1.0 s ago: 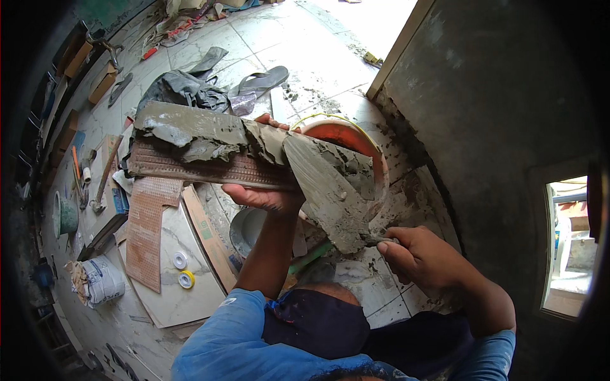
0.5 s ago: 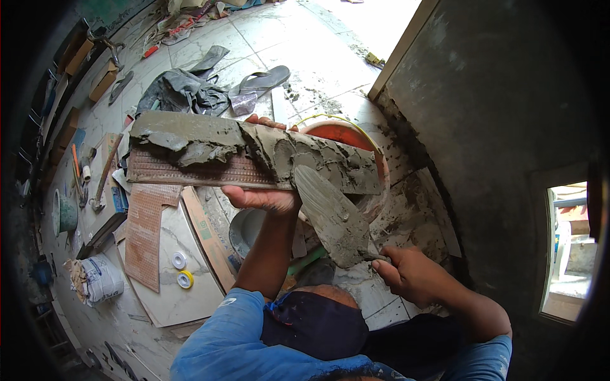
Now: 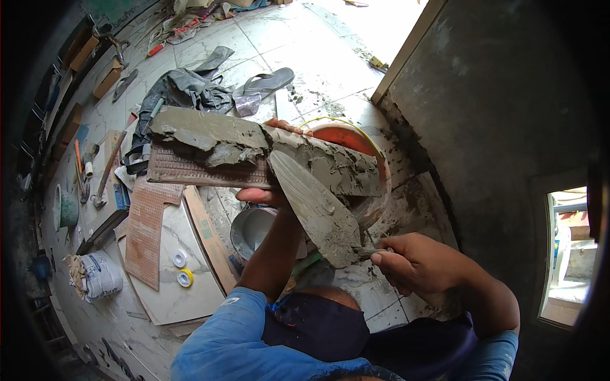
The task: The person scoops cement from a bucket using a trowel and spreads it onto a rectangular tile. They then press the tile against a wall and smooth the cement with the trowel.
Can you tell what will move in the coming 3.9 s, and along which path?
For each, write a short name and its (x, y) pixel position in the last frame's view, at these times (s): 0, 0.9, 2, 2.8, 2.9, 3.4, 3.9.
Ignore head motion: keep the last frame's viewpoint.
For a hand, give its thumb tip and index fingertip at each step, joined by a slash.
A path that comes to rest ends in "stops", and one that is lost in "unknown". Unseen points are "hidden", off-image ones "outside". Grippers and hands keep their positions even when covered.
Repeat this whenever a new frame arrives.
long rectangular tile coated with cement: (267, 157) (256, 157) (291, 145) (286, 153) (290, 153) (325, 161) (286, 153)
pointed metal trowel: (319, 214) (294, 227) (273, 180) (413, 62) (418, 55) (381, 50) (354, 205)
left hand: (230, 205)/(268, 119) (259, 153)/(268, 120) (286, 134)/(305, 123) (235, 163)/(321, 152) (243, 164)/(329, 154) (281, 144)/(354, 154) (238, 117)/(298, 109)
right hand: (374, 256)/(390, 275) (360, 273)/(379, 288) (341, 257)/(363, 278) (468, 118)/(478, 103) (472, 111)/(484, 97) (461, 112)/(473, 103) (389, 244)/(394, 256)

